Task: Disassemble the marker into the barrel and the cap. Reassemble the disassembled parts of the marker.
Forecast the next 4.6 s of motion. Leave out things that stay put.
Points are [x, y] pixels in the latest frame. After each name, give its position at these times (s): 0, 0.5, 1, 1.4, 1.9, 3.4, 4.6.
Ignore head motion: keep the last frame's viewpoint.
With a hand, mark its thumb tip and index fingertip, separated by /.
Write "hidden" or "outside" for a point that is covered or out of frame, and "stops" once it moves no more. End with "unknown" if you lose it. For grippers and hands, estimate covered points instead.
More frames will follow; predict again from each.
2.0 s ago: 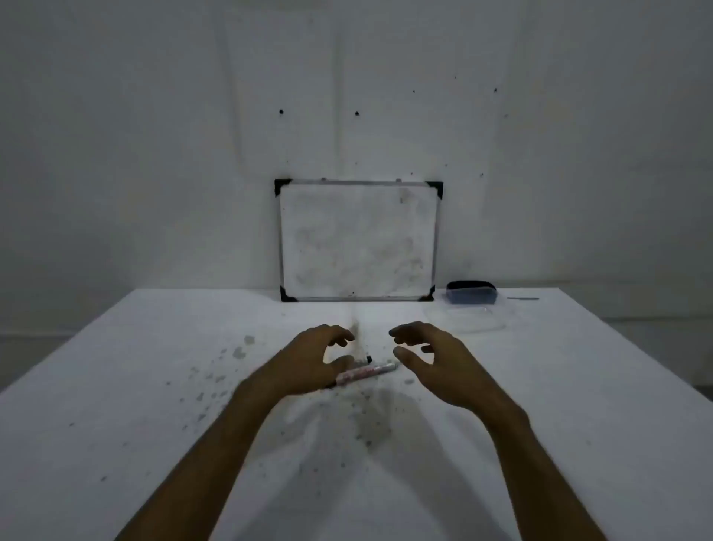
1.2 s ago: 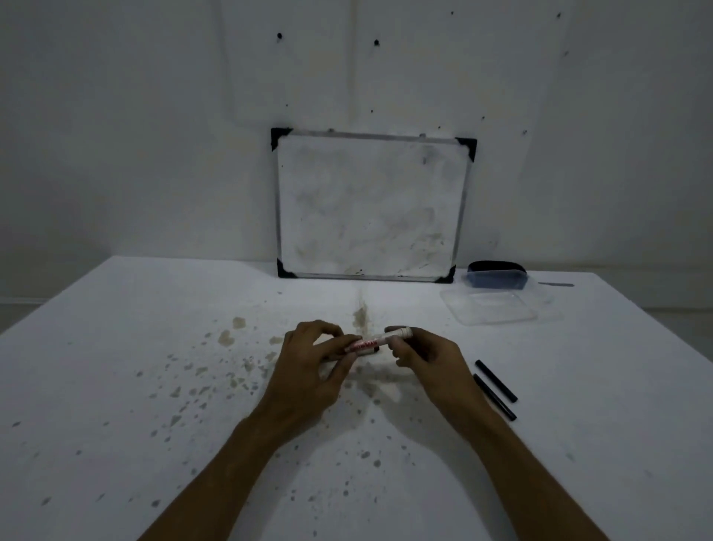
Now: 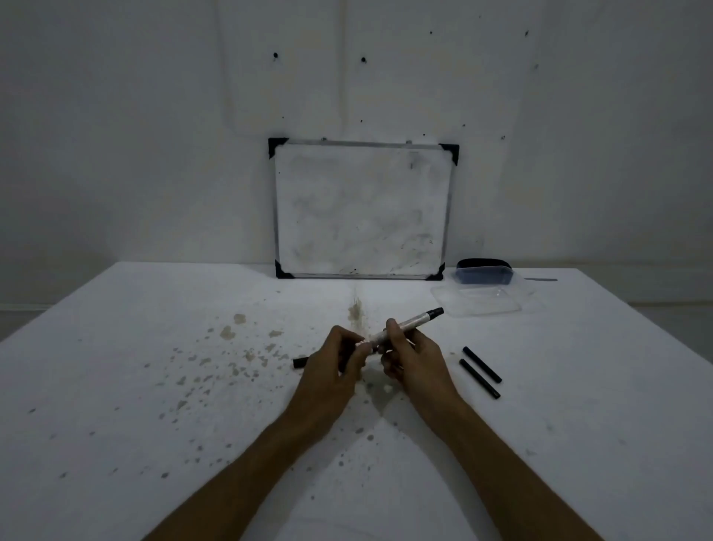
white marker with red label and black cap: [403, 327] [403, 324] [395, 329] [404, 325] [404, 329] [381, 338] [404, 324]
black ink cartridge: hidden hidden hidden hidden hidden [327, 363] [342, 329]
left hand: [365, 342]/[364, 347] [353, 328]/[361, 362] [358, 333]/[356, 355] [361, 334]/[367, 353] [349, 321]/[354, 362] [328, 325]/[373, 327] [343, 330]/[346, 321]
right hand: [390, 321]/[378, 342] [384, 319]/[376, 339] [370, 324]/[367, 341] [372, 325]/[367, 337] [375, 321]/[372, 339] [338, 346]/[346, 350] [394, 337]/[404, 328]

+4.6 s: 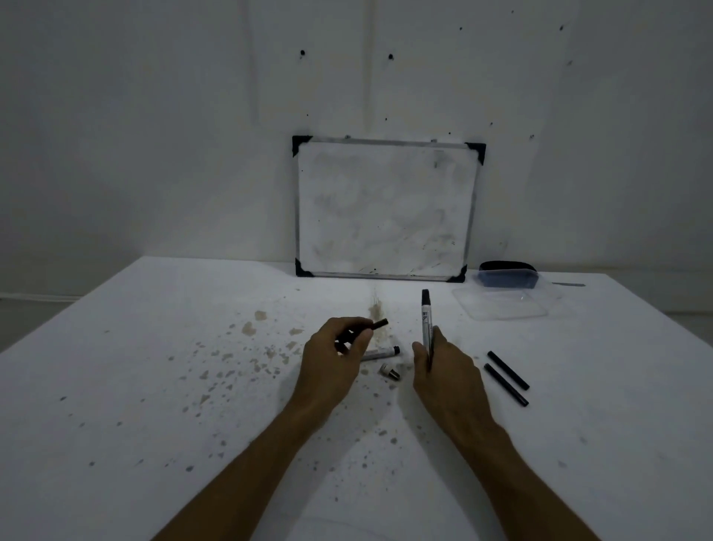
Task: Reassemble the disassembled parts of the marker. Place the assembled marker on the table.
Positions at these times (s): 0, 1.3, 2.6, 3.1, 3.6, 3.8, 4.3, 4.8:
white marker with red label and black cap: [427, 326] [414, 364] [414, 364] [422, 340] [415, 372] [403, 348] [357, 303] [360, 324]
black ink cartridge: [506, 385] [506, 385] [506, 385] [506, 385] [506, 385] [506, 386] [413, 300] [413, 311]
black ink cartridge: [365, 329] [510, 325] [495, 291] stops
left hand: [366, 330]/[369, 320] [471, 299]/[466, 309] [441, 291]/[429, 284] [432, 356]/[436, 320] [438, 375]/[436, 369] [419, 356]/[418, 348] [369, 301]/[365, 293] [368, 322]/[373, 302]
right hand: [418, 339]/[427, 330] [522, 339]/[523, 334] [437, 341]/[445, 339] [448, 360]/[447, 364] [520, 391]/[521, 377] [516, 401]/[524, 398] [431, 306]/[424, 307] [423, 306]/[415, 303]

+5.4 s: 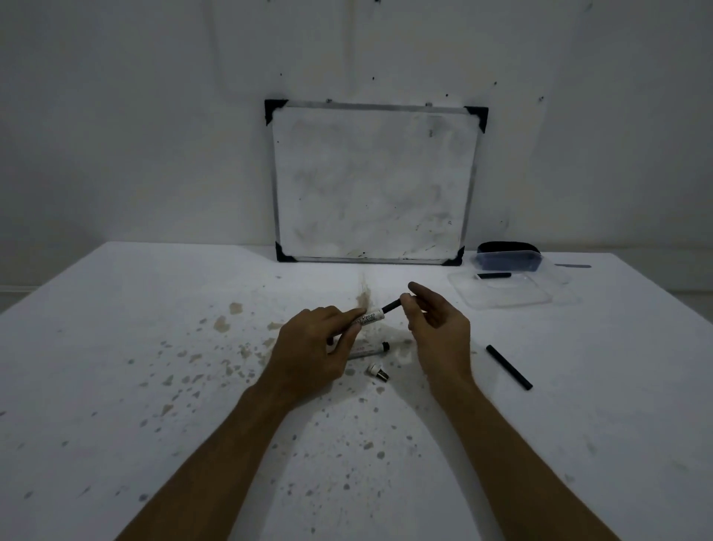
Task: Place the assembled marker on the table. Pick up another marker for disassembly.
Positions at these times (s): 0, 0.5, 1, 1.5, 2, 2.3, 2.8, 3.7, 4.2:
white marker with red label and black cap: [352, 325] [330, 303] [355, 321] [368, 332] [367, 328] [366, 332] [380, 289] [425, 286] [418, 291]
small white marker end plug: [379, 373] [379, 373] [404, 316] [403, 312] [394, 303] [392, 306] hidden hidden hidden
left hand: [358, 325]/[362, 304] [333, 299]/[339, 285] [362, 321]/[365, 299] [375, 336]/[377, 308] [368, 321]/[380, 330] [365, 324]/[386, 329] [371, 271]/[384, 282] [360, 328]/[360, 311] [365, 341]/[365, 328]
right hand: [409, 297]/[412, 285] [371, 329]/[373, 326] [412, 307]/[401, 303] [412, 310]/[403, 303] [405, 305]/[395, 302] [401, 308]/[388, 304] [387, 308]/[391, 311] [425, 298]/[442, 297] [382, 341]/[386, 332]

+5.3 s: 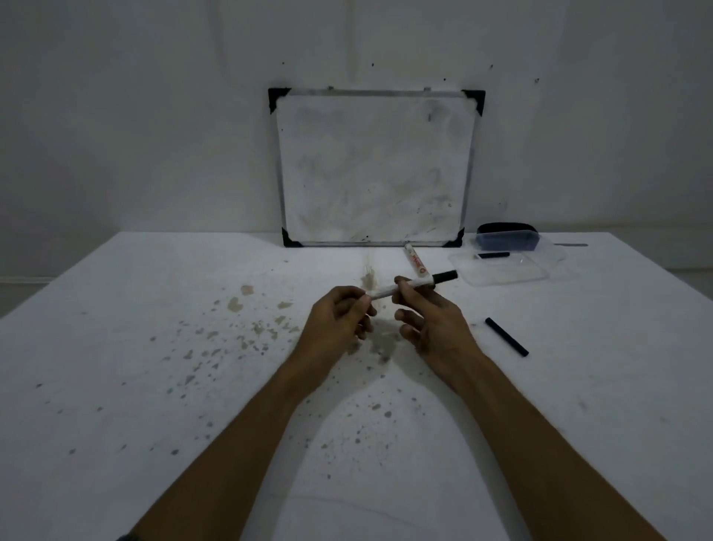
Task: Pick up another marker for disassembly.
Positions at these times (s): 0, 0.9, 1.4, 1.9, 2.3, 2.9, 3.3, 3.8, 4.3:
white marker with black print and black cap: [410, 284] [416, 303] [421, 299] [422, 301] [436, 302] [425, 302] [414, 293] [380, 312] [434, 294]
small black marker end plug: hidden hidden hidden [366, 302] [364, 301] [353, 317] hidden hidden hidden
left hand: [364, 298]/[366, 299] [380, 308]/[380, 320] [375, 293]/[379, 321] [353, 288]/[364, 318] [359, 300]/[361, 312] [343, 292]/[336, 284] [347, 300]/[383, 304] [351, 299]/[390, 304] [375, 312]/[391, 321]
right hand: [401, 286]/[392, 285] [397, 291]/[385, 309] [398, 286]/[386, 304] [402, 289]/[387, 305] [415, 288]/[403, 301] [402, 295]/[393, 302] [391, 294]/[393, 291] [358, 318]/[361, 319] [415, 287]/[410, 298]

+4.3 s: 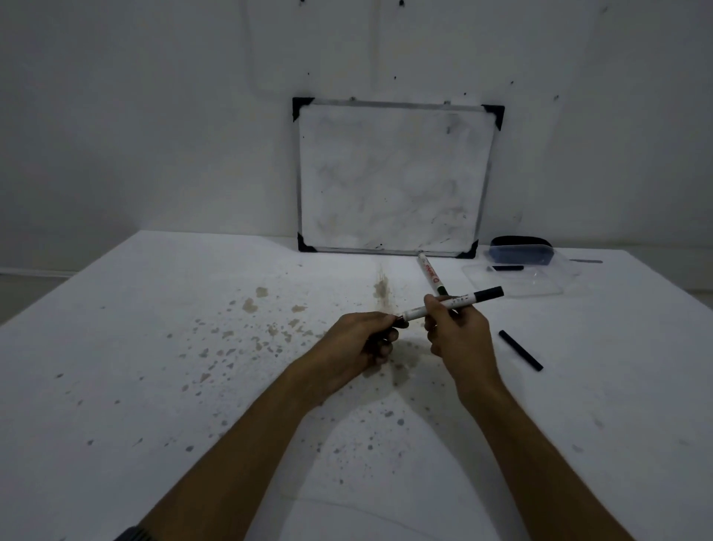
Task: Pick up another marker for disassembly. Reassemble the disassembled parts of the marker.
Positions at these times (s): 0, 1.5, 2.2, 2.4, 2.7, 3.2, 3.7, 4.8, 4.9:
white marker with black print and black cap: [452, 303] [436, 349] [436, 349] [436, 349] [436, 349] [448, 339] [427, 329] [412, 316] [412, 317]
black ink cartridge: [520, 350] [520, 350] [520, 350] [520, 350] [518, 349] [514, 347] [510, 345] [462, 297] [460, 298]
black ink cartridge: [382, 334] [527, 248] [520, 276] stops
left hand: [390, 319]/[406, 329] [520, 250]/[520, 246] [532, 255]/[526, 248] [517, 278]/[515, 274] [426, 347]/[436, 317] [463, 354]/[456, 327] [436, 324]/[437, 318] [420, 310]/[423, 304] [419, 311]/[424, 305]
right hand: [432, 295]/[425, 307] [562, 318]/[576, 311] [564, 312]/[573, 306] [571, 315]/[575, 303] [470, 343]/[476, 331] [479, 350]/[476, 344] [519, 352]/[523, 350] [470, 290]/[463, 289] [468, 290]/[464, 288]

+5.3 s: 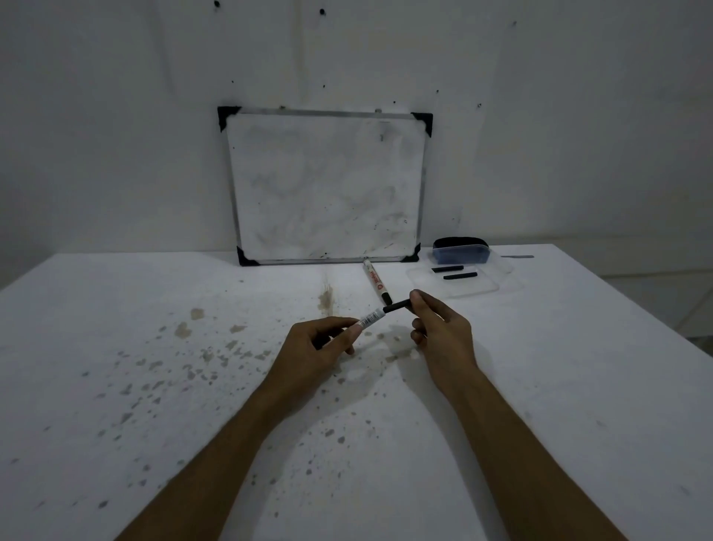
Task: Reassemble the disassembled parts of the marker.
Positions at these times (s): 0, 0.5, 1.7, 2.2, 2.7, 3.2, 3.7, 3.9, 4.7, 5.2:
white marker with black print and black cap: [351, 330] [348, 323] [323, 325] [322, 322] [324, 325] [322, 327] [328, 325] [321, 301] [383, 275] [389, 281]
black ink cartridge: [402, 303] [380, 299] hidden hidden hidden hidden hidden hidden hidden hidden
small black marker end plug: hidden hidden [357, 306] [365, 300] [356, 299] [352, 308] [354, 298] [334, 275] [372, 250] [381, 261]
left hand: [355, 323]/[361, 318] [346, 317]/[357, 334] [329, 317]/[332, 317] [323, 315]/[329, 315] [327, 318]/[331, 312] [328, 322]/[331, 315] [330, 316]/[340, 321] [321, 296]/[332, 300] [346, 296]/[335, 290] [345, 313]/[331, 295]
right hand: [413, 297]/[412, 293] [392, 293]/[387, 282] [358, 300]/[351, 293] [367, 296]/[357, 291] [363, 297]/[352, 298] [359, 302]/[357, 299] [360, 298]/[353, 296] [364, 288]/[360, 283] [393, 298]/[397, 295] [389, 288]/[397, 293]

